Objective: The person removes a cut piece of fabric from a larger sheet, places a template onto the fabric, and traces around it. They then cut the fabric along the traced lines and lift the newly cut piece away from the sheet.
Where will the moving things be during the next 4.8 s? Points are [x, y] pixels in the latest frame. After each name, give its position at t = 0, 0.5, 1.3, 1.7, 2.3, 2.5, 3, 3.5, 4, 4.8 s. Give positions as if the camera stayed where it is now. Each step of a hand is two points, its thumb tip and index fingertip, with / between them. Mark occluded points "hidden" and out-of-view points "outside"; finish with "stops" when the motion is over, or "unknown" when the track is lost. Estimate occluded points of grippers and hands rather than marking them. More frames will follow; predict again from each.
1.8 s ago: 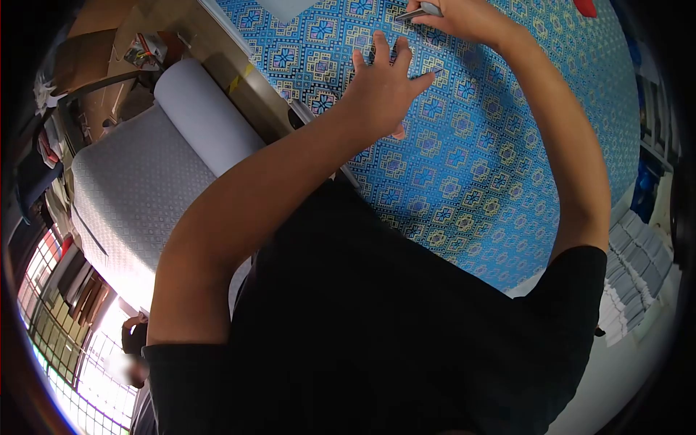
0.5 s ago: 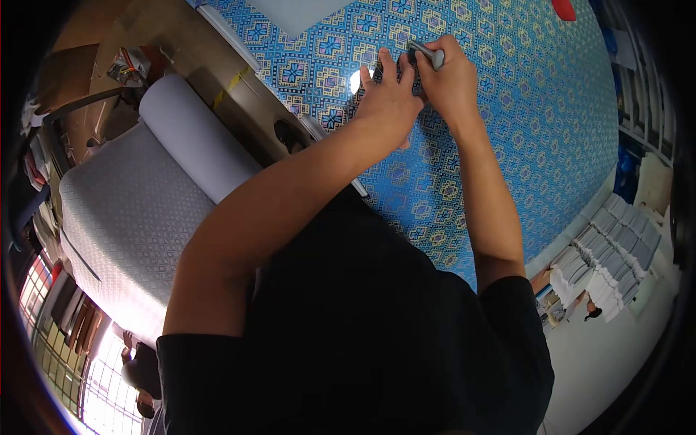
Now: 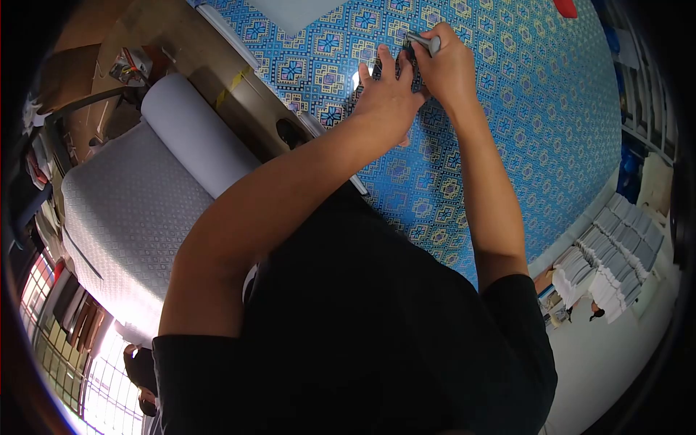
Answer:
grey-handled cutting knife: [425, 42] [428, 48] [421, 51] [423, 51] [424, 43] [426, 45] [454, 57] [363, 80] [351, 83] [359, 73]
left hand: [400, 134]/[417, 90] [400, 141]/[409, 91] [388, 129]/[407, 95] [385, 124]/[409, 99] [385, 118]/[402, 95] [384, 118]/[402, 96] [401, 133]/[406, 71] [386, 138]/[384, 106] [401, 148]/[386, 100] [400, 145]/[388, 97]
right hand: [413, 42]/[426, 37] [415, 43]/[430, 43] [410, 41]/[428, 51] [410, 42]/[428, 51] [412, 35]/[427, 45] [414, 35]/[430, 45] [437, 45]/[451, 49] [351, 88]/[359, 74] [347, 91]/[351, 78] [352, 83]/[352, 71]

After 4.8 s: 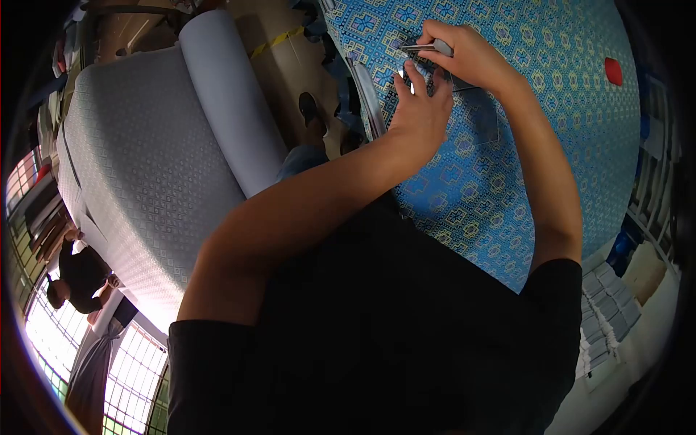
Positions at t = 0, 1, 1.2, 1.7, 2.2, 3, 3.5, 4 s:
grey-handled cutting knife: [431, 47] [406, 45] [440, 35] [488, 176] [438, 186] [433, 181] [419, 139] [410, 103]
left hand: [438, 132]/[444, 83] [440, 132]/[446, 83] [439, 132]/[445, 83] [433, 119]/[472, 87] [438, 117]/[480, 93] [437, 118]/[481, 100] [428, 111]/[475, 99] [420, 84]/[472, 80]
right hand: [421, 53]/[424, 43] [426, 20]/[428, 8] [460, 27]/[465, 14] [482, 167]/[484, 162] [432, 183]/[439, 183] [430, 179]/[437, 179] [416, 138]/[425, 138] [403, 107]/[415, 98]

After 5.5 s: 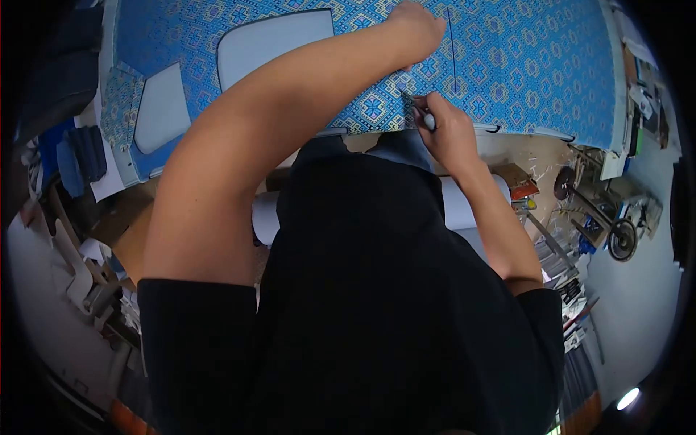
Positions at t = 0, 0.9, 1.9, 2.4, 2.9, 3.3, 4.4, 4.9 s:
grey-handled cutting knife: [423, 114] [410, 101] [392, 55] [389, 26] [396, 34] [446, 80] [571, 88] [572, 88]
clear plastic template: [444, 52] [444, 52] [444, 52] [444, 52] [444, 52] [439, 42] [550, 52] [551, 57]
cut piece of blue patterned fabric: hidden hidden hidden hidden hidden [434, 38] [470, 58] [473, 46]
left hand: [410, 52]/[424, 30] [444, 48]/[451, 36] [442, 35]/[450, 28] [445, 32]/[452, 26] [453, 28]/[457, 22] [396, 0]/outside [443, 32]/[427, 1] [453, 30]/[436, 3]
right hand: [416, 115]/[424, 109] [403, 99]/[415, 97] [385, 51]/[400, 52] [383, 22]/[396, 24] [387, 27]/[402, 30] [436, 78]/[451, 63] [567, 83]/[574, 73] [569, 84]/[576, 74]

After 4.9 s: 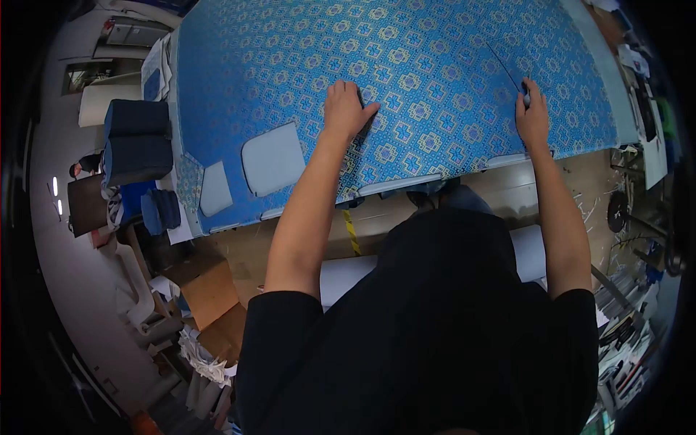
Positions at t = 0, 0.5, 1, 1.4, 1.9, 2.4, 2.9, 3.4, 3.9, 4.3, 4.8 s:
grey-handled cutting knife: [526, 96] [526, 96] [525, 98] [525, 121] [548, 115] stops
clear plastic template: [494, 76] [493, 73] [496, 76] [492, 98] [498, 100] stops
cut piece of blue patterned fabric: [407, 109] [404, 111] [306, 109] [285, 141] stops
left hand: [374, 106]/[354, 90] [374, 109]/[354, 90] [285, 93]/[272, 85] [401, 125]/[373, 103] [487, 139]/[481, 114] stops
right hand: [521, 94]/[524, 78] [521, 93]/[524, 77] [517, 97]/[520, 80] [519, 132]/[517, 112] [535, 128]/[543, 116] stops

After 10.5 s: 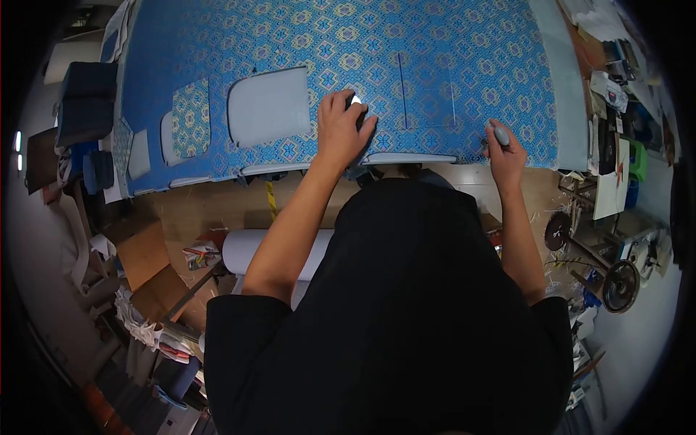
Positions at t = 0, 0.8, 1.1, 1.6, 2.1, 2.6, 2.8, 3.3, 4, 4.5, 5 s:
grey-handled cutting knife: [498, 136] [486, 138] [473, 138] [470, 135] [466, 103] [459, 60] [461, 61] [462, 51] [439, 47] [397, 42] hidden
left hand: [376, 119]/[368, 105] [435, 117]/[433, 65] [435, 117]/[434, 66] unknown
right hand: [487, 131]/[488, 127] [477, 134]/[485, 135] [466, 136]/[475, 133] [463, 134]/[472, 130] [457, 103]/[467, 97] [450, 62]/[461, 56] [452, 61]/[462, 56] [460, 56]/[456, 47] [435, 53]/[431, 43] [397, 49]/[393, 41] unknown

